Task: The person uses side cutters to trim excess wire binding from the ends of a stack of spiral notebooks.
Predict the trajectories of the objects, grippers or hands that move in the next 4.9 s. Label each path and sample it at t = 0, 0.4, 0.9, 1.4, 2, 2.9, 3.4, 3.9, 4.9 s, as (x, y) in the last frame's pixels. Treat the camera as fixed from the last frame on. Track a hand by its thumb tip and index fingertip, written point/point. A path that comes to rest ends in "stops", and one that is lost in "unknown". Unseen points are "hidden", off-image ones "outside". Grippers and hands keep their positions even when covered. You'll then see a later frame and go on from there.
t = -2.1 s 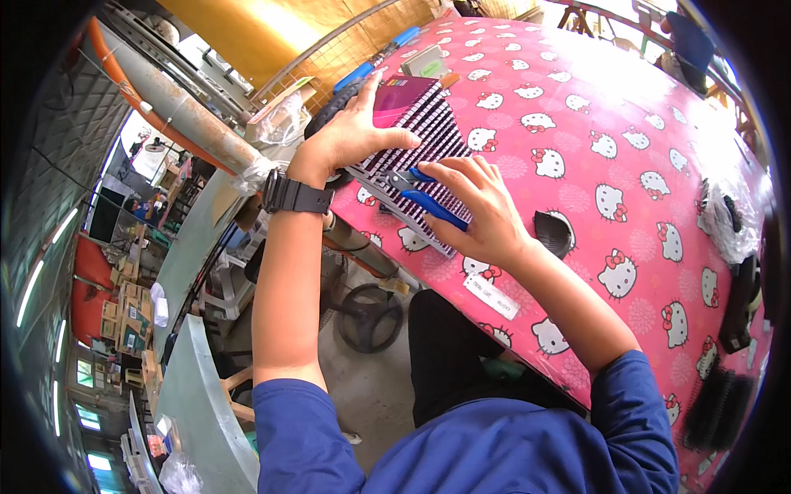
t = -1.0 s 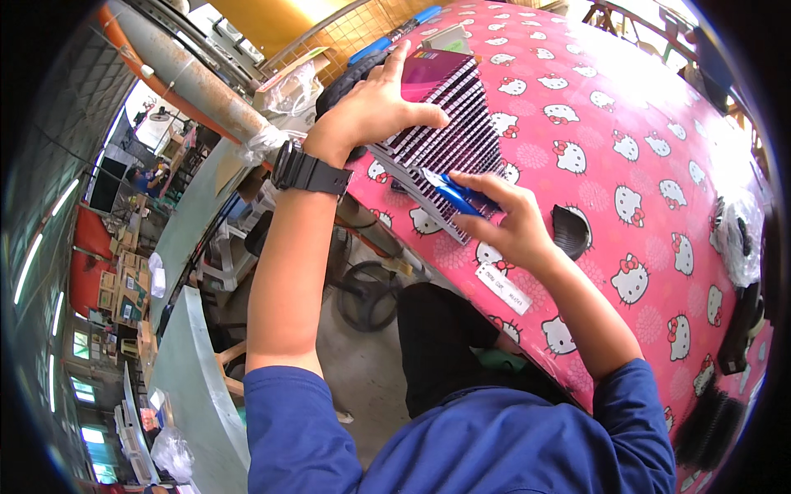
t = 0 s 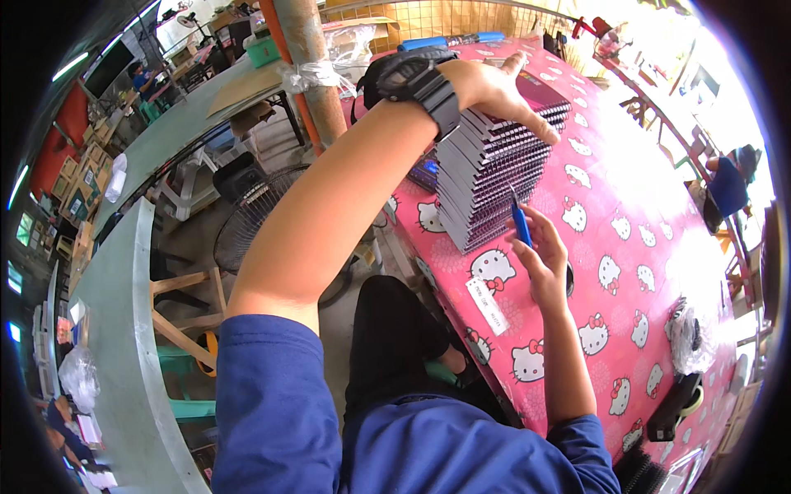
blue-handled side cutters: (519, 220) (519, 233) (524, 239) (503, 212) (509, 209) (503, 210) (499, 210) (506, 216) (498, 217)
left hand: (549, 144)/(508, 53) (547, 147)/(522, 63) (551, 149)/(530, 69) (537, 142)/(514, 59) stops
right hand: (510, 244)/(523, 208) (505, 260)/(518, 223) (509, 261)/(529, 229) (495, 236)/(512, 194) (499, 231)/(519, 194) (495, 230)/(512, 195) (490, 231)/(510, 196) (496, 243)/(511, 201) (495, 237)/(510, 202)

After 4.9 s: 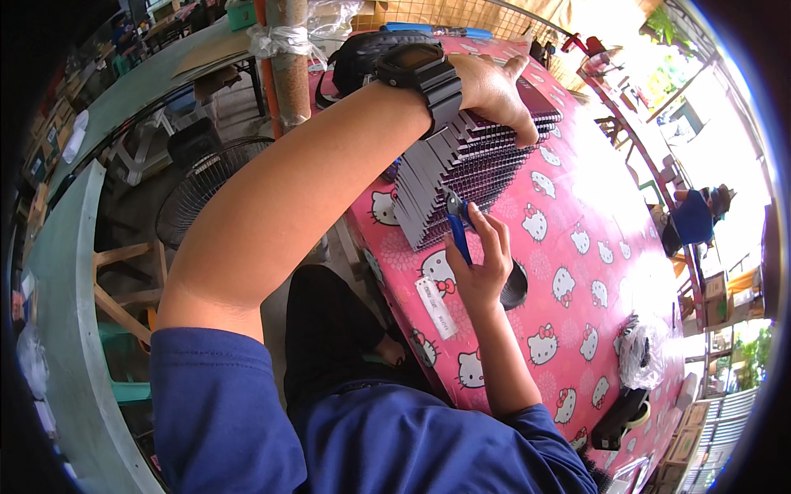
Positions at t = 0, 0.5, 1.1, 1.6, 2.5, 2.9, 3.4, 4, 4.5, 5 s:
blue-handled side cutters: (457, 217) (454, 219) (457, 225) (454, 235) (452, 232) (451, 244) (449, 236) (444, 241) (447, 240) (476, 256)
right hand: (451, 239)/(473, 204) (444, 241)/(472, 203) (443, 250)/(470, 210) (453, 257)/(438, 231) (444, 254)/(465, 218) (466, 254)/(451, 242) (441, 258)/(464, 222) (437, 264)/(459, 226) (442, 259)/(456, 231) (486, 273)/(464, 252)

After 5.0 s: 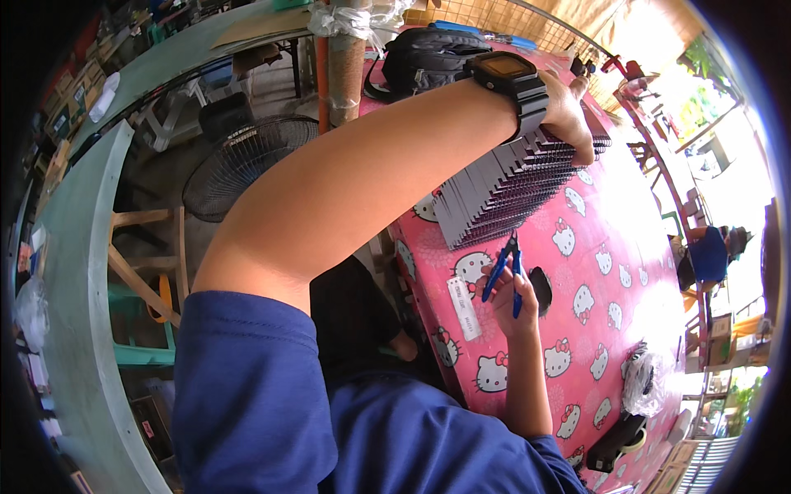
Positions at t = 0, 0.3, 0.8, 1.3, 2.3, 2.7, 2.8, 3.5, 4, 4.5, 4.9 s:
blue-handled side cutters: (509, 263) (508, 270) (510, 281) (484, 249) (482, 256) (477, 252) (479, 258) (477, 259) (477, 278) (480, 283) (474, 281)
left hand: (572, 165)/(567, 76) (588, 174)/(571, 86) (581, 177)/(573, 94) (566, 157)/(565, 72) (577, 158)/(565, 68) unknown
right hand: (517, 280)/(498, 258) (527, 279)/(500, 260) (503, 292)/(508, 267) (474, 272)/(497, 239) (479, 276)/(476, 249) (474, 271)/(492, 241) (479, 272)/(477, 249) (477, 275)/(475, 254) (471, 296)/(487, 263) stops

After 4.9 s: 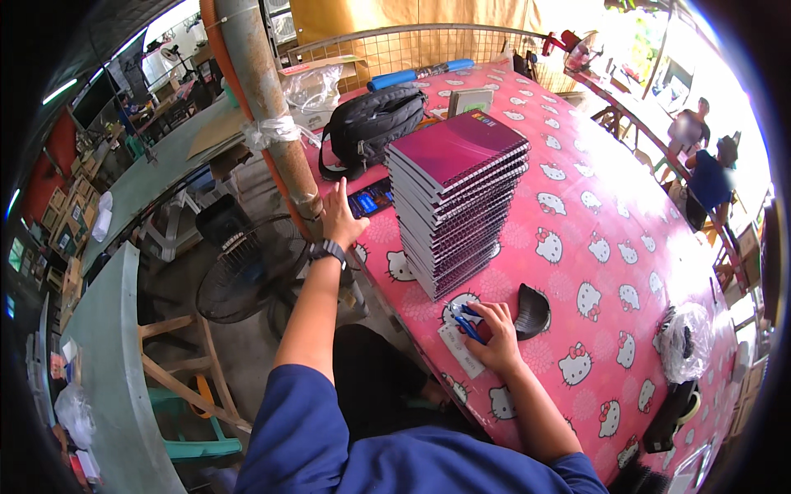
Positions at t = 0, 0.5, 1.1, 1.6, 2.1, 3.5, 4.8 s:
blue-handled side cutters: (467, 321) (462, 320) (477, 323) (476, 321) (480, 320) (478, 322) (459, 305)
left hand: (363, 218)/(343, 178) (360, 221)/(338, 199) (400, 202)/(393, 164) (412, 204)/(421, 169) (414, 203)/(426, 178) (416, 204)/(423, 180) (435, 296)/(399, 232)
right hand: (467, 338)/(472, 304) (465, 340)/(469, 306) (473, 341)/(477, 308) (474, 340)/(478, 307) (478, 340)/(482, 307) (476, 339)/(481, 306) (457, 322)/(466, 288)

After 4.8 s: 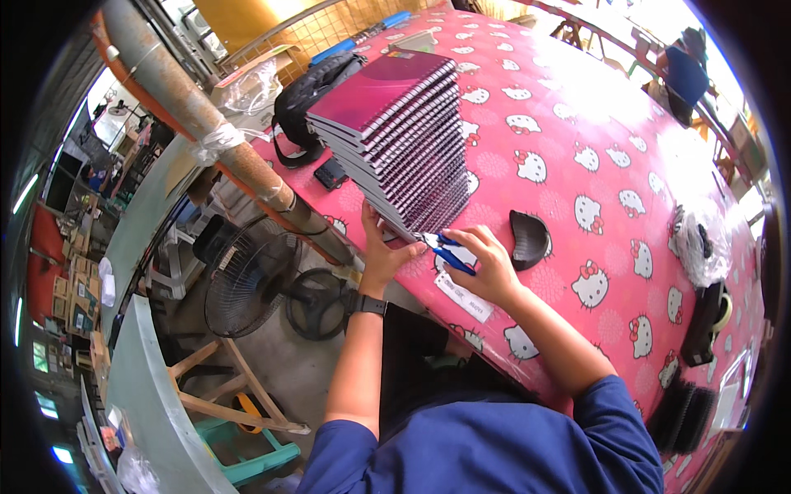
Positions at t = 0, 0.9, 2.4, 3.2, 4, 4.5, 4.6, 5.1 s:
blue-handled side cutters: (446, 251) (444, 252) (460, 262) (449, 255) stops
left hand: (421, 248)/(369, 195) (421, 249)/(370, 195) (338, 274)/(334, 270) (428, 254)/(363, 196) stops
right hand: (450, 268)/(447, 232) (444, 268)/(440, 245) (464, 281)/(461, 245) (453, 276)/(449, 237) (449, 266)/(445, 261) (453, 278)/(448, 239) stops

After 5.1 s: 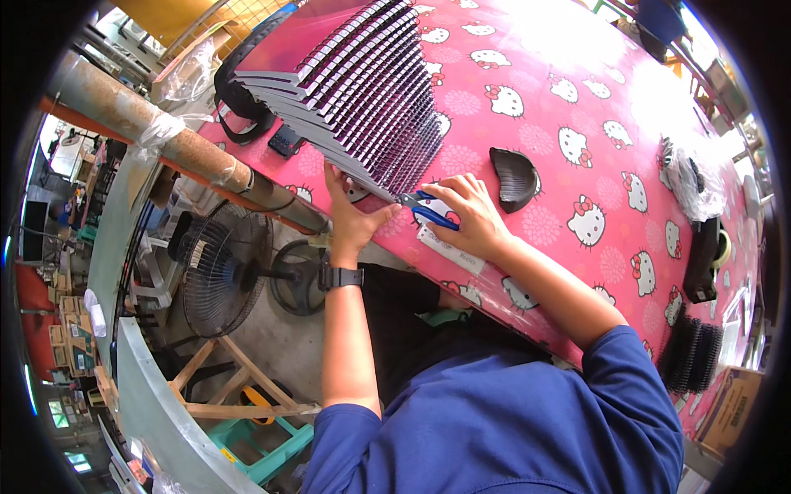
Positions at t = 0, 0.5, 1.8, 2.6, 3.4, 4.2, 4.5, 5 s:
blue-handled side cutters: (425, 207) (434, 204) (430, 204) (439, 208) (438, 214) (441, 207) (489, 193) (530, 187)
stack of magenta spiral notebooks: (355, 94) (355, 94) (355, 94) (355, 94) (355, 94) (355, 94) (361, 94) (379, 91)
left hand: (400, 208)/(324, 156) (398, 209)/(326, 156) (391, 202)/(329, 154) (389, 201)/(330, 153) (395, 201)/(333, 155) (392, 197)/(335, 152) (380, 195)/(354, 163) (406, 212)/(380, 182)
right hand: (435, 227)/(423, 188) (443, 225)/(430, 190) (437, 221)/(435, 210) (433, 216)/(431, 211) (444, 234)/(439, 204) (438, 212)/(440, 206) (488, 215)/(496, 175) (444, 130)/(423, 137)

